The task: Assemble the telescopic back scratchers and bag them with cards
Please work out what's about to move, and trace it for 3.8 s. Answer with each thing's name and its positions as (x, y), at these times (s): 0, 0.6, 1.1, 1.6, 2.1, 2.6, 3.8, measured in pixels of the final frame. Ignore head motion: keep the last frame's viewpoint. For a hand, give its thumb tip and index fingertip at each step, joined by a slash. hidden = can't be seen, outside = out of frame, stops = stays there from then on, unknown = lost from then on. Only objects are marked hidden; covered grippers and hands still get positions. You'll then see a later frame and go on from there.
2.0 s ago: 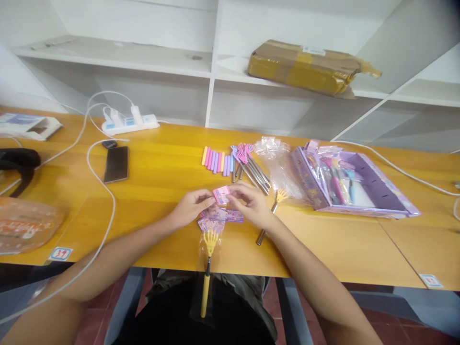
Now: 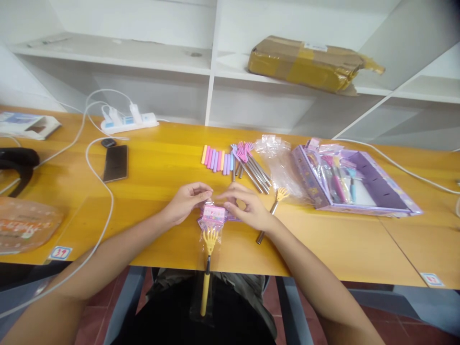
pink label card: (214, 212) (215, 213) (212, 212) (214, 210) (217, 215) (204, 191) hidden
bagged yellow back scratcher: (208, 263) (210, 264) (210, 264) (209, 265) (211, 265) (225, 244) hidden
left hand: (213, 194)/(210, 193) (221, 228)/(226, 211) (222, 224)/(217, 217) (220, 218)/(221, 217) (221, 218)/(222, 218) (219, 212)/(217, 205) (199, 180)/(200, 177)
right hand: (224, 205)/(217, 199) (221, 201)/(223, 204) (220, 213)/(218, 216) (218, 219)/(218, 206) (224, 225)/(211, 205) (231, 227)/(218, 212) (316, 168)/(316, 168)

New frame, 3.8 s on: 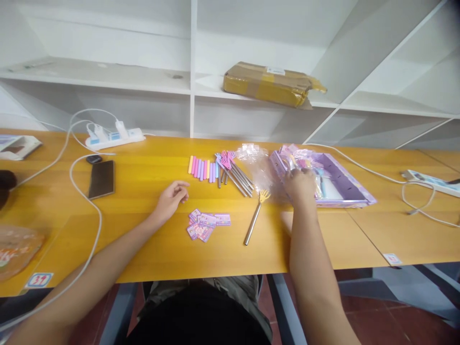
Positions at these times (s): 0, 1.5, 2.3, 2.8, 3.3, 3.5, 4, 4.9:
yellow handle grip: (190, 165) (181, 166) (180, 166) (185, 165) (202, 188) (205, 191) (201, 189) (195, 186)
telescopic back scratcher with yellow claw: (255, 217) (255, 216) (253, 215) (255, 213) (245, 186) (242, 178) (237, 179) (233, 178)
left hand: (186, 190)/(188, 187) (182, 176)/(181, 173) (176, 170)/(176, 174) (179, 170)/(180, 173) (195, 195)/(195, 196) (197, 195)/(198, 197) (195, 192)/(194, 196) (189, 189)/(195, 186)
right hand: (290, 172)/(291, 171) (263, 190)/(271, 192) (259, 187)/(264, 191) (255, 184)/(259, 186) (265, 161)/(261, 165) (270, 158)/(265, 163) (265, 162)/(262, 165) (262, 163)/(260, 167)

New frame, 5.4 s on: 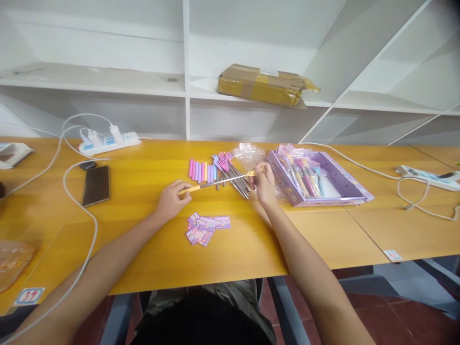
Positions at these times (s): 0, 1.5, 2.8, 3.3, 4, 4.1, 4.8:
yellow handle grip: (190, 190) (188, 191) (187, 193) (188, 194) (180, 188) (180, 186) (149, 223)
telescopic back scratcher with yellow claw: (230, 179) (224, 181) (213, 188) (213, 188) (209, 184) (208, 183) (214, 230)
left hand: (186, 192)/(192, 190) (186, 195)/(190, 189) (186, 195)/(189, 189) (187, 195)/(189, 189) (186, 187)/(184, 179) (185, 188)/(184, 183) (134, 228)/(141, 227)
right hand: (256, 164)/(254, 168) (237, 178)/(246, 174) (218, 196)/(229, 185) (216, 198)/(226, 186) (218, 185)/(219, 181) (217, 183)/(216, 179) (297, 228)/(280, 222)

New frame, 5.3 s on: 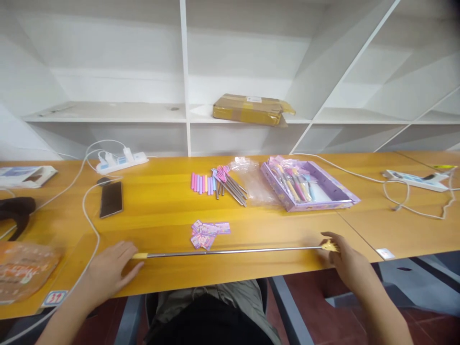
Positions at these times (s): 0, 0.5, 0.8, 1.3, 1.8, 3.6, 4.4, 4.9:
yellow handle grip: (139, 256) (169, 253) (200, 248) (197, 250) (199, 250) (153, 251) (197, 251) (192, 252)
telescopic back scratcher with yellow claw: (237, 250) (240, 245) (222, 245) (221, 246) (223, 250) (240, 239) (223, 245) (218, 249)
left hand: (139, 258)/(133, 254) (169, 255)/(167, 252) (202, 252)/(199, 249) (200, 253)/(197, 253) (197, 251)/(198, 247) (142, 253)/(150, 251) (190, 255)/(200, 252) (184, 255)/(186, 259)
right hand: (327, 249)/(316, 235) (298, 241)/(299, 235) (245, 246)/(234, 238) (239, 248)/(232, 242) (238, 251)/(234, 250) (314, 222)/(315, 228) (238, 244)/(234, 248) (235, 244)/(237, 257)

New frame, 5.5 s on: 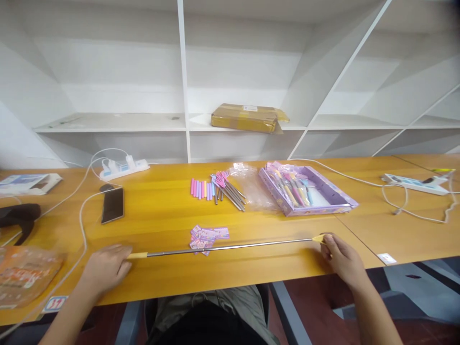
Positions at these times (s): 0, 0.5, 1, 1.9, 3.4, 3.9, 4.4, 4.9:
yellow handle grip: (137, 256) (146, 247) (166, 252) (193, 208) hidden (196, 216) hidden hidden
telescopic back scratcher with yellow claw: (234, 246) (239, 242) (236, 240) (204, 191) (213, 201) (208, 198) (234, 185) (206, 212)
clear plastic bag: hidden hidden hidden hidden (204, 208) (178, 231) (168, 215) (157, 208)
left hand: (126, 258)/(126, 261) (136, 249)/(137, 248) (158, 253)/(159, 256) (195, 212)/(195, 219) (211, 233)/(210, 224) (206, 221)/(204, 230) (183, 204)/(185, 208) (176, 199)/(176, 204)
right hand: (328, 235)/(327, 248) (322, 233)/(324, 248) (291, 226)/(289, 236) (229, 191)/(228, 196) (201, 228)/(191, 222) (212, 203)/(211, 203) (232, 190)/(226, 195) (209, 213)/(208, 220)

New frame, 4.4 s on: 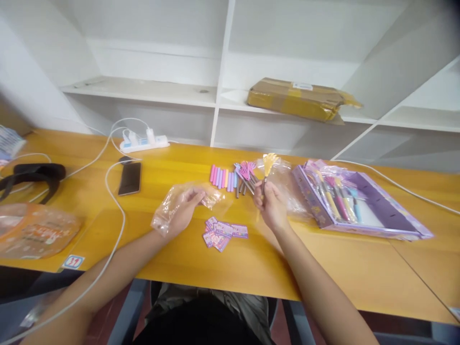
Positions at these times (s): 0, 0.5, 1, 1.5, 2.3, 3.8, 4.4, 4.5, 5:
yellow handle grip: hidden hidden hidden hidden (221, 206) (203, 197) (208, 203) (209, 203) (211, 206)
telescopic back scratcher with yellow claw: (266, 177) (225, 203) (225, 204) (214, 202) (196, 194) (178, 179) (191, 179) (191, 178) (188, 183)
clear plastic bag: (183, 198) (172, 189) (180, 195) (180, 199) (170, 182) (182, 182) (194, 182) (193, 181) (192, 186)
left hand: (201, 189)/(202, 194) (194, 182)/(193, 187) (208, 194)/(207, 195) (203, 192)/(206, 196) (210, 197)/(213, 199) (215, 203)/(217, 205) (220, 211)/(219, 209) (220, 211)/(220, 213) (224, 222)/(223, 217)
right hand: (262, 183)/(252, 187) (230, 205)/(225, 211) (229, 205)/(228, 213) (227, 208)/(223, 204) (223, 211)/(223, 216) (223, 220)/(221, 203) (223, 217)/(221, 218) (222, 216)/(221, 217) (224, 213)/(223, 213)

